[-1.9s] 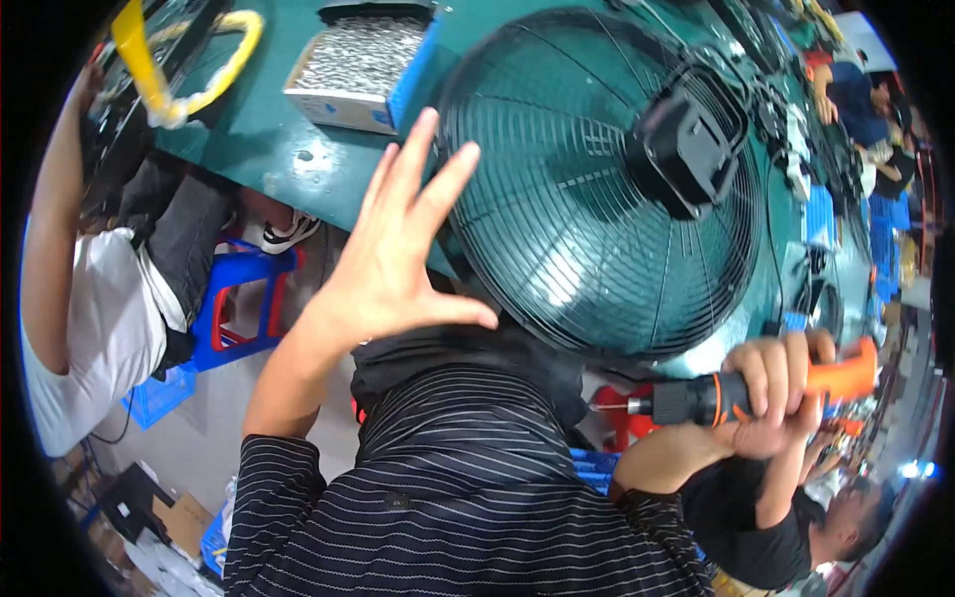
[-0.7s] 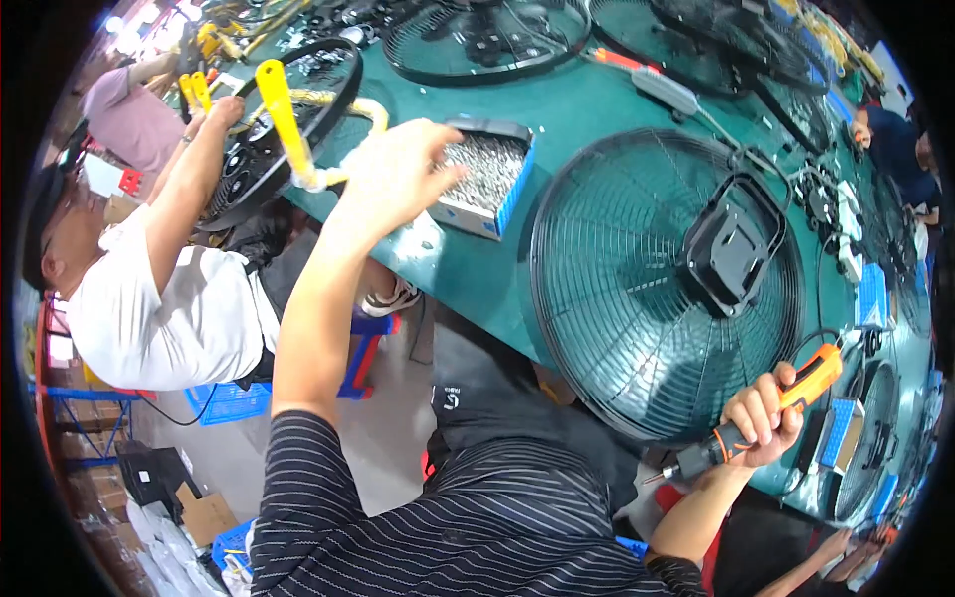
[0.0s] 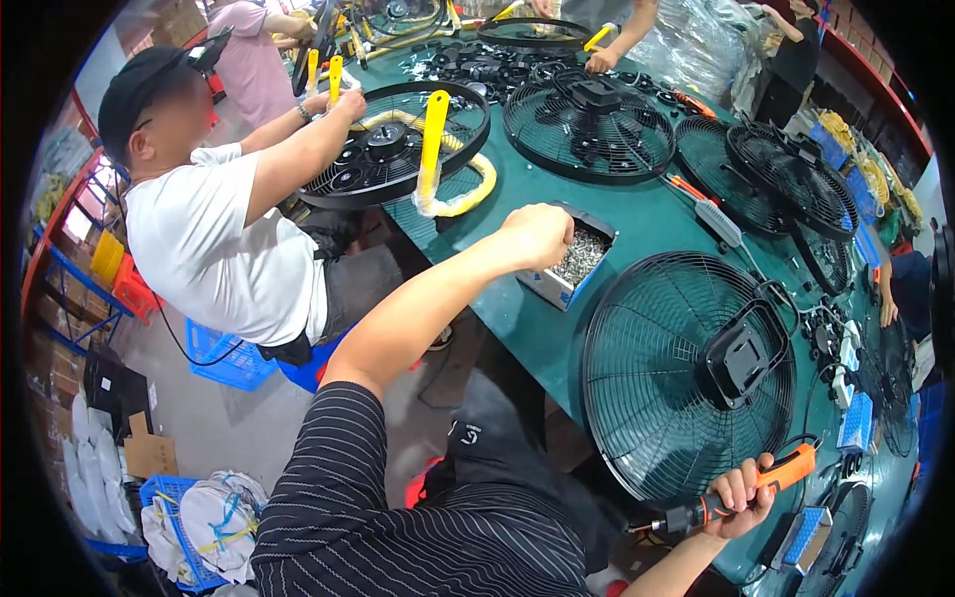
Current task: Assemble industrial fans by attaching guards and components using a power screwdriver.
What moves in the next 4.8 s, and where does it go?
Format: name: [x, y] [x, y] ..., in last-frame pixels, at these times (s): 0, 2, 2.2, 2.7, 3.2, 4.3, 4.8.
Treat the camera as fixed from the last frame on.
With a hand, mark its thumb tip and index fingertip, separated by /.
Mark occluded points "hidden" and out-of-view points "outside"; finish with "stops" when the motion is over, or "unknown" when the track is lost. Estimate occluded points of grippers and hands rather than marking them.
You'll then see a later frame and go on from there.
orange and black power screwdriver: [734, 496] [695, 537] [678, 538] [637, 505] [636, 496] [638, 487] [632, 467]
small silver screw: hidden [551, 529] [580, 491] [602, 461] [603, 459] [597, 495] [601, 495]
left hand: [557, 247]/[563, 242] [568, 511]/[588, 498] [577, 483]/[582, 462] [590, 467]/[588, 415] [579, 466]/[584, 467] [591, 495]/[597, 484] [594, 495]/[601, 485]
right hand: [765, 489]/[769, 455] [713, 560]/[754, 522] [673, 580]/[729, 541] [610, 547]/[669, 523] [616, 539]/[676, 501] [621, 526]/[683, 474] [623, 497]/[667, 451]

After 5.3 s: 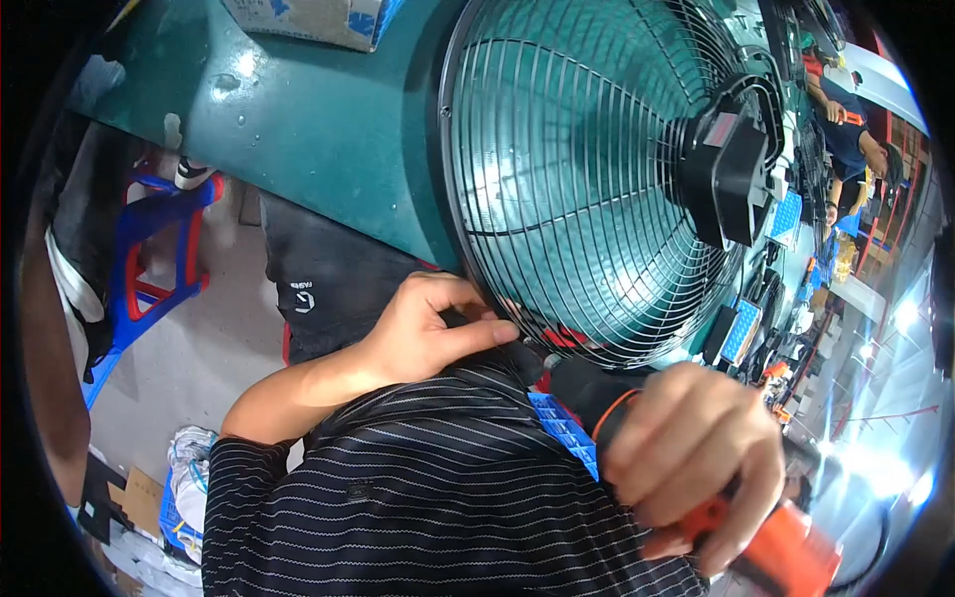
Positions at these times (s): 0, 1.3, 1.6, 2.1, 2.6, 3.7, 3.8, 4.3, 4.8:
orange and black power screwdriver: [679, 466] [758, 357] [755, 384] [760, 471] [746, 486] [728, 494] [727, 488] [713, 489] [707, 493]
small silver screw: hidden hidden hidden hidden [543, 374] [536, 360] [534, 361] [520, 365] [505, 371]
left hand: [493, 334]/[498, 318] outside outside [505, 338]/[495, 320] [516, 363]/[516, 365] [530, 340]/[512, 359] [535, 359]/[523, 370] [521, 324]/[529, 340] [494, 347]/[481, 375]
right hand: [636, 552]/[683, 560] [754, 373]/[739, 358] [758, 402]/[777, 354] [778, 500]/[821, 450] [766, 518]/[804, 479] [753, 530]/[803, 491] [756, 528]/[806, 490] [741, 549]/[793, 509] [738, 566]/[791, 515]

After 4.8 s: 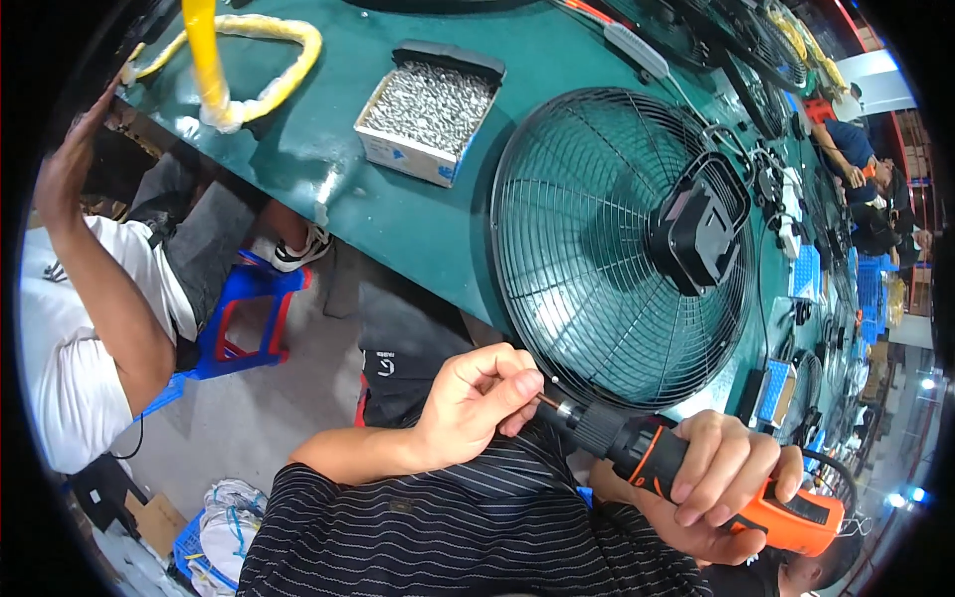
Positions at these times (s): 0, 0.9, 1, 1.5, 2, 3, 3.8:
orange and black power screwdriver: [698, 473] [694, 470] [692, 471] [694, 460] [721, 389] [588, 207] [544, 186]
small silver screw: [537, 394] [516, 432] [517, 432] [521, 421] [521, 382] [476, 195] [461, 197]
left hand: [529, 374]/[521, 399] [519, 398]/[505, 440] [519, 398]/[503, 442] [527, 397]/[510, 436] [517, 407]/[525, 400] [494, 267]/[445, 257] [497, 284]/[450, 271]
right hand: [750, 550]/[790, 482] [767, 519]/[789, 452] [762, 520]/[787, 453] [765, 509]/[788, 441] [844, 404]/[836, 305] [646, 272]/[646, 105] [577, 206]/[569, 73]

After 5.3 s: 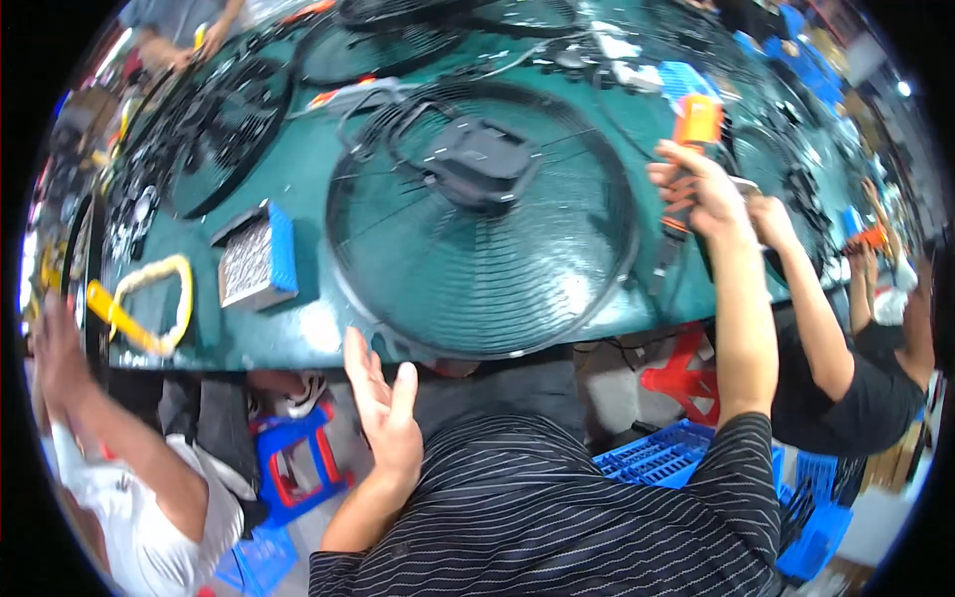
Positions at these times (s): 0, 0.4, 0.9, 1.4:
orange and black power screwdriver: [685, 176] [677, 287] [677, 201] [694, 256]
black wire fan guard with motor: [482, 218] [477, 223] [454, 223] [454, 223]
left hand: [394, 366]/[355, 334] [346, 214]/[330, 199] [301, 310]/[264, 279] [241, 277]/[234, 267]
right hand: [665, 146]/[661, 156] [659, 286]/[653, 271] [663, 162]/[659, 152] [661, 236]/[680, 210]

